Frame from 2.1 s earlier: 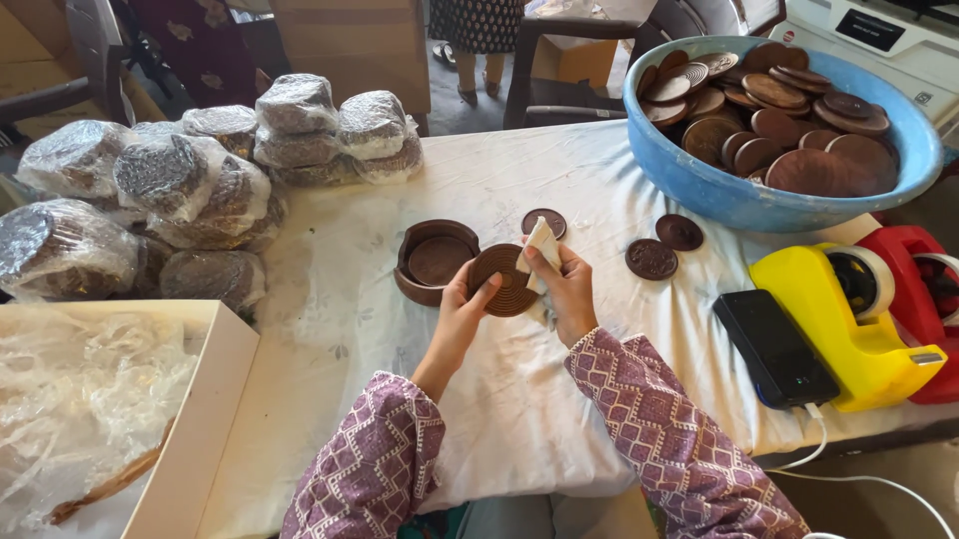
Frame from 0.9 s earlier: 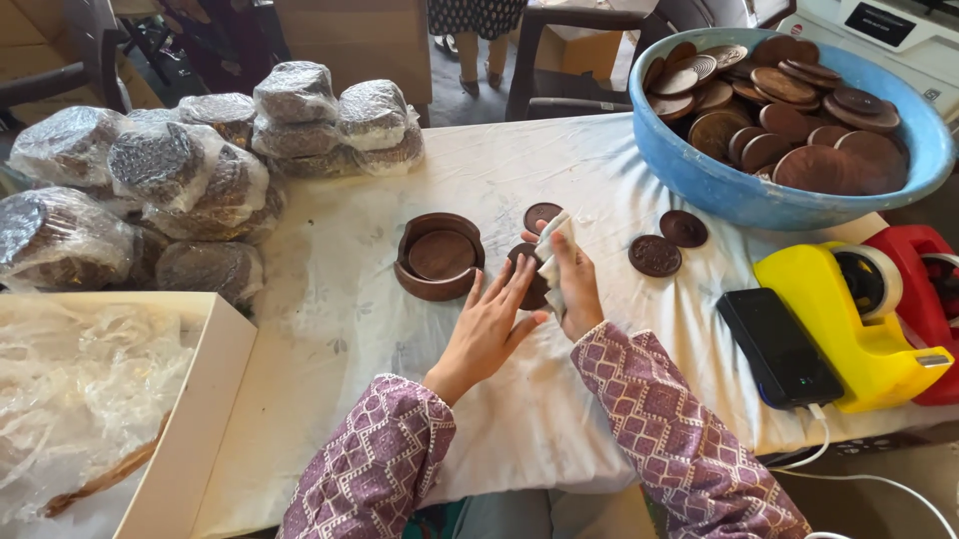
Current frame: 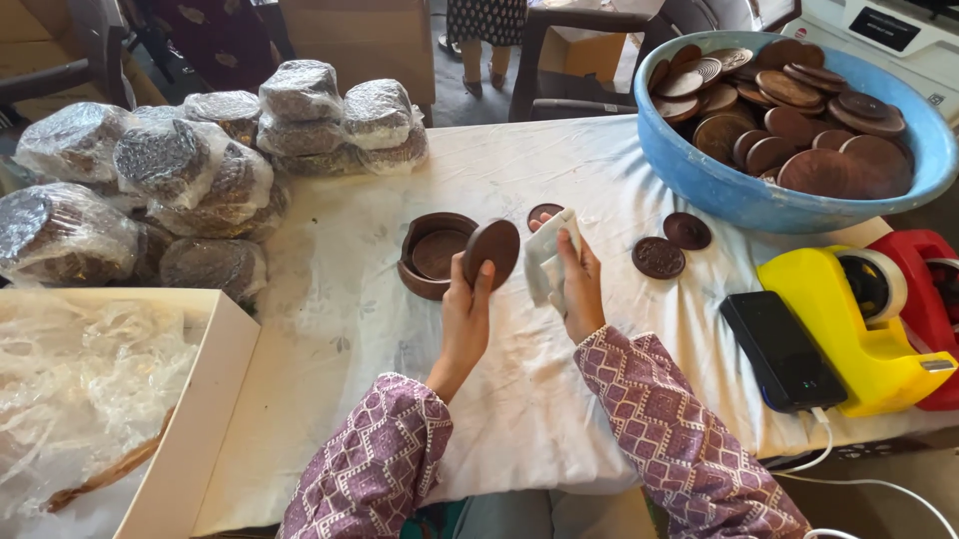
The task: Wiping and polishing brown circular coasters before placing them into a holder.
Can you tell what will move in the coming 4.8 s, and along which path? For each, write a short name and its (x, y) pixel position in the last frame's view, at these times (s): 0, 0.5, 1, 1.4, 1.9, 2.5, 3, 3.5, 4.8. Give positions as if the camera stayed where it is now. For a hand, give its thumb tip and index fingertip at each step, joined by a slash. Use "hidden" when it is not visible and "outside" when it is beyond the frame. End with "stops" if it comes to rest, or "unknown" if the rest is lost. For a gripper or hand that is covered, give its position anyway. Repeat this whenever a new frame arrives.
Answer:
brown ring-grooved coaster: (491, 255) (513, 260) (506, 257) (468, 242) (445, 246) stops
white polishing cloth: (550, 258) (537, 290) (538, 277) (538, 272) (539, 271) (533, 267) (500, 278) (515, 274) (562, 306)
left hand: (488, 265)/(485, 249) (545, 317)/(525, 244) (529, 294)/(482, 226) (495, 266)/(433, 224) (470, 260)/(461, 249) (503, 271)/(489, 239) (505, 268)/(491, 277) (507, 277)/(499, 255) (529, 320)/(555, 294)
right hand: (559, 232)/(542, 218) (548, 243)/(510, 246) (533, 246)/(519, 245) (539, 242)/(528, 234) (544, 238)/(532, 234) (542, 240)/(520, 232) (524, 263)/(515, 253) (538, 258)/(533, 246) (619, 228)/(631, 200)

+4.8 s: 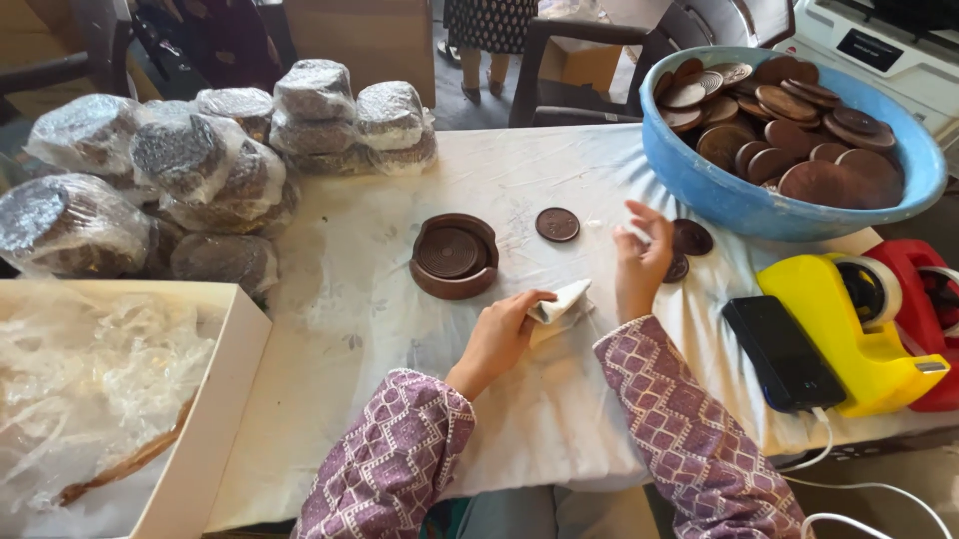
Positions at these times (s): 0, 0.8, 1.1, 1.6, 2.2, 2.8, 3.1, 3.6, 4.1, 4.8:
brown ring-grooved coaster: hidden hidden hidden hidden hidden (700, 129) (609, 166) (531, 271) (520, 278) (510, 266)
white polishing cloth: (559, 307) (555, 296) (561, 312) (556, 307) (554, 295) (552, 288) (515, 263) (503, 242) (522, 256) (540, 225)
left hand: (526, 321)/(552, 295) (523, 320)/(543, 294) (526, 333)/(549, 308) (523, 324)/(541, 301) (521, 317)/(542, 290) (521, 305)/(542, 281) (486, 258)/(486, 240) (489, 251)/(465, 232) (512, 273)/(498, 245) (498, 267)/(494, 251)
right hand: (615, 232)/(626, 205) (725, 142)/(731, 121) (679, 113)/(683, 77) (687, 82)/(698, 89) (657, 147)/(683, 136) (696, 112)/(710, 105) (632, 136)/(625, 140) (509, 238)/(518, 205) (514, 278)/(518, 243) (531, 225)/(547, 219)

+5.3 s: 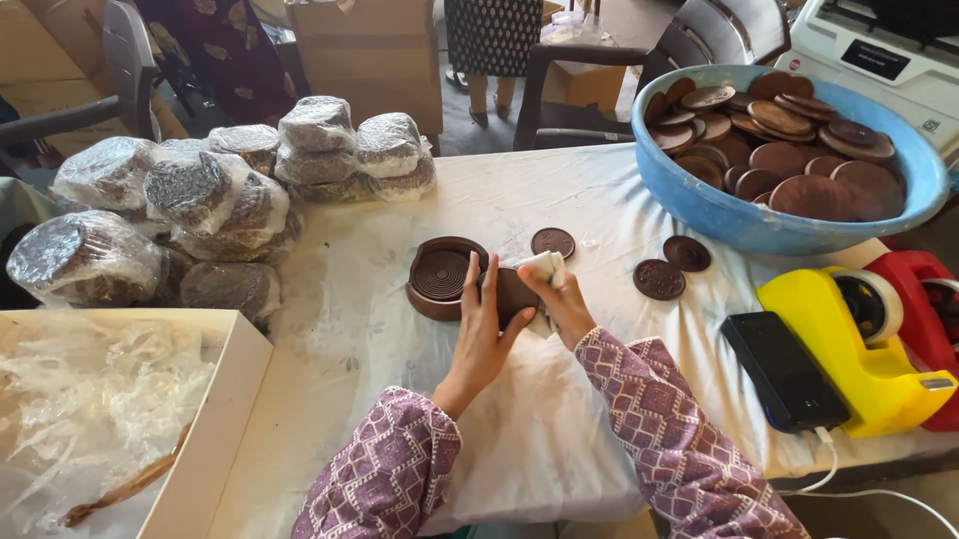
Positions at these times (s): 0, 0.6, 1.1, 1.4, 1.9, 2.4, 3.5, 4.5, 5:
brown ring-grooved coaster: (514, 293) (506, 302) (497, 311) (487, 304) (513, 286) hidden (493, 283) (509, 290) (506, 281)
white polishing cloth: (544, 279) (466, 322) (497, 291) (497, 311) (556, 262) (499, 288) (535, 288) (514, 269) (546, 267)
left hand: (532, 313)/(490, 254) (415, 282)/(472, 252) (520, 325)/(467, 245) (503, 312)/(473, 246) (499, 286)/(511, 268) (449, 276)/(500, 264) (494, 280)/(471, 242) (552, 340)/(518, 267) (492, 277)/(498, 262)
right hand: (525, 271)/(521, 273) (468, 396)/(433, 317) (518, 289)/(483, 257) (505, 294)/(472, 300) (544, 257)/(534, 260) (474, 325)/(482, 262) (525, 273)/(515, 263) (541, 268)/(506, 270) (540, 264)/(527, 266)

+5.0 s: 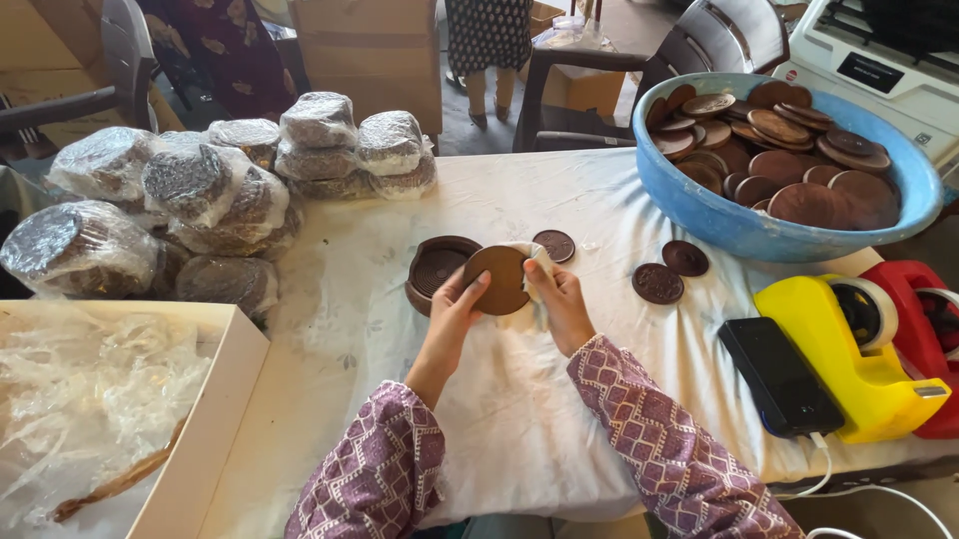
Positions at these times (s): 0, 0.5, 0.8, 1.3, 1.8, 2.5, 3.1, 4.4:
brown ring-grooved coaster: (498, 280) (513, 278) (524, 277) (509, 264) (507, 272) (506, 283) (498, 289) (493, 284)
white polishing cloth: (538, 266) (495, 275) (524, 254) (546, 271) (498, 281) (525, 303) (518, 275) (529, 292)
left hand: (484, 277)/(490, 261) (469, 284)/(511, 272) (560, 347)/(525, 265) (500, 286)/(472, 238) (473, 271)/(499, 261) (523, 308)/(498, 251) (489, 287)/(495, 268) (503, 294)/(485, 253)
right hand: (532, 264)/(518, 265) (488, 306)/(496, 246) (558, 258)/(519, 255) (541, 251)/(527, 254) (482, 311)/(482, 265) (523, 267)/(502, 262) (521, 281)/(514, 249) (527, 268)/(515, 263)

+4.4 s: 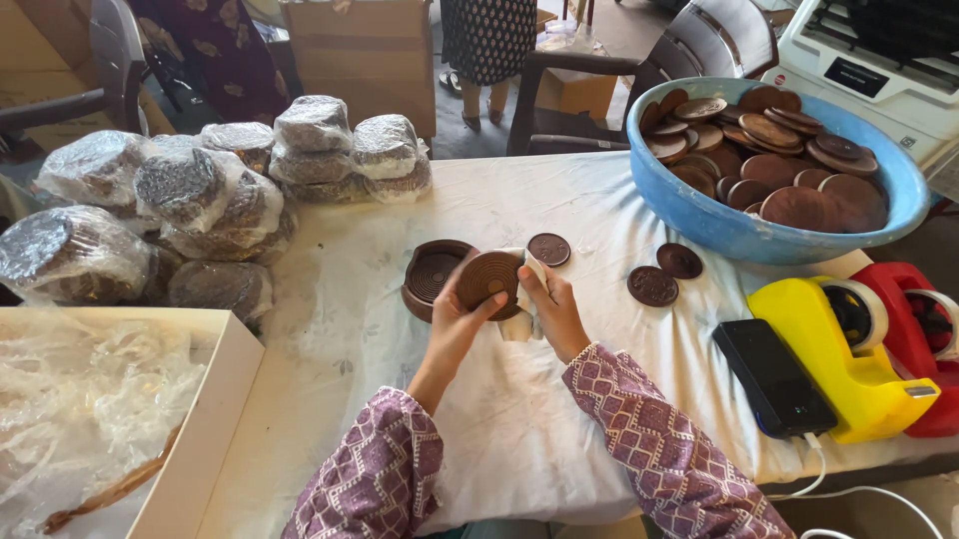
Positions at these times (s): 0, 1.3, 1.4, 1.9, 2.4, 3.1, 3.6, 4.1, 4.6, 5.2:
brown ring-grooved coaster: (490, 284) (513, 278) (513, 281) (468, 282) (507, 296) (497, 301) (507, 273) (503, 266) (452, 258) (479, 273)
white polishing cloth: (526, 292) (547, 269) (551, 277) (491, 292) (514, 266) (543, 268) (515, 266) (532, 290) (548, 263) (518, 291)
left hand: (500, 294)/(482, 252) (511, 299)/(473, 244) (509, 294)/(476, 248) (440, 275)/(500, 265) (551, 345)/(538, 275) (485, 282)/(494, 262) (512, 315)/(493, 261) (490, 291)/(483, 249) (434, 269)/(435, 242) (410, 264)/(386, 243)
right hand: (524, 268)/(512, 263) (545, 257)/(537, 252) (547, 260)/(536, 256) (472, 331)/(478, 263) (553, 257)/(506, 266) (529, 270)/(537, 252) (517, 290)/(516, 244) (526, 262)/(515, 259) (531, 259)/(541, 257) (502, 281)/(505, 275)

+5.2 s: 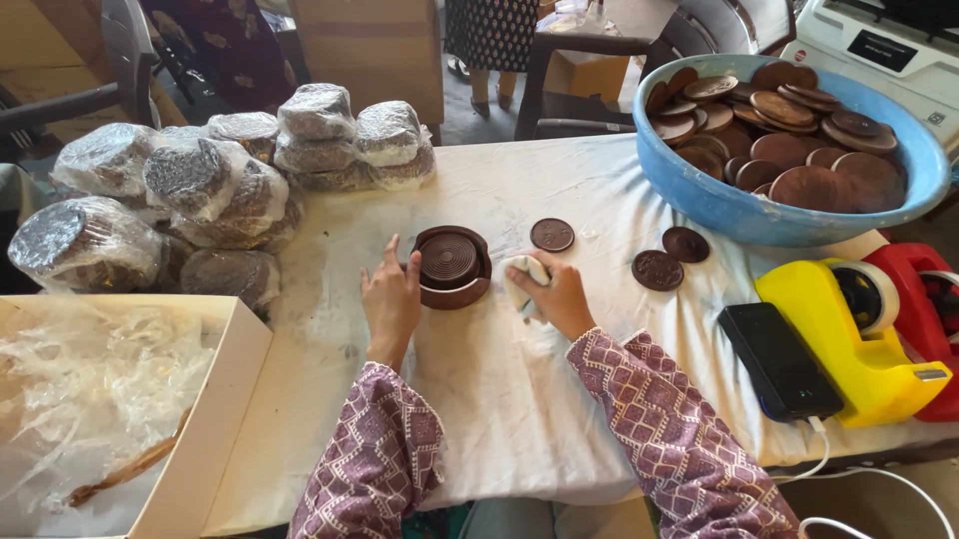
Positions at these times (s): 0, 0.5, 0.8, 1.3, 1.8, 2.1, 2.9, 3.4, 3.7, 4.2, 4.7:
brown ring-grooved coaster: (447, 256) (447, 256) (447, 256) (447, 256) (447, 256) (447, 256) (447, 256) (447, 256) (447, 256) (447, 256) (472, 246)
white polishing cloth: (524, 280) (523, 285) (524, 287) (523, 288) (523, 284) (525, 287) (522, 288) (576, 253) (643, 264) stops
round brown coaster holder: (450, 269) (484, 272) (487, 273) (485, 272) (487, 271) (487, 271) (487, 271) (487, 271) (487, 271) (487, 271) (492, 263)
small embossed brown coaster: (551, 235) (551, 235) (551, 235) (551, 235) (551, 235) (551, 235) (551, 235) (551, 235) (551, 235) (578, 211) (578, 213)
left hand: (417, 254)/(393, 234) (460, 264)/(442, 243) (466, 268)/(452, 241) (470, 267)/(441, 242) (454, 259)/(434, 238) (451, 257)/(433, 241) (450, 258)/(443, 244) (445, 255)/(425, 238) (474, 275)/(430, 242) (474, 279)/(435, 245) (493, 309)/(445, 239)
right hand: (508, 270)/(511, 264) (522, 260)/(525, 253) (523, 259)/(530, 275) (518, 261)/(522, 252) (520, 259)/(524, 251) (522, 258)/(527, 253) (513, 262)/(512, 256) (586, 230)/(598, 222) (571, 247)/(591, 219) (555, 245)/(578, 229) (527, 257)/(530, 237)

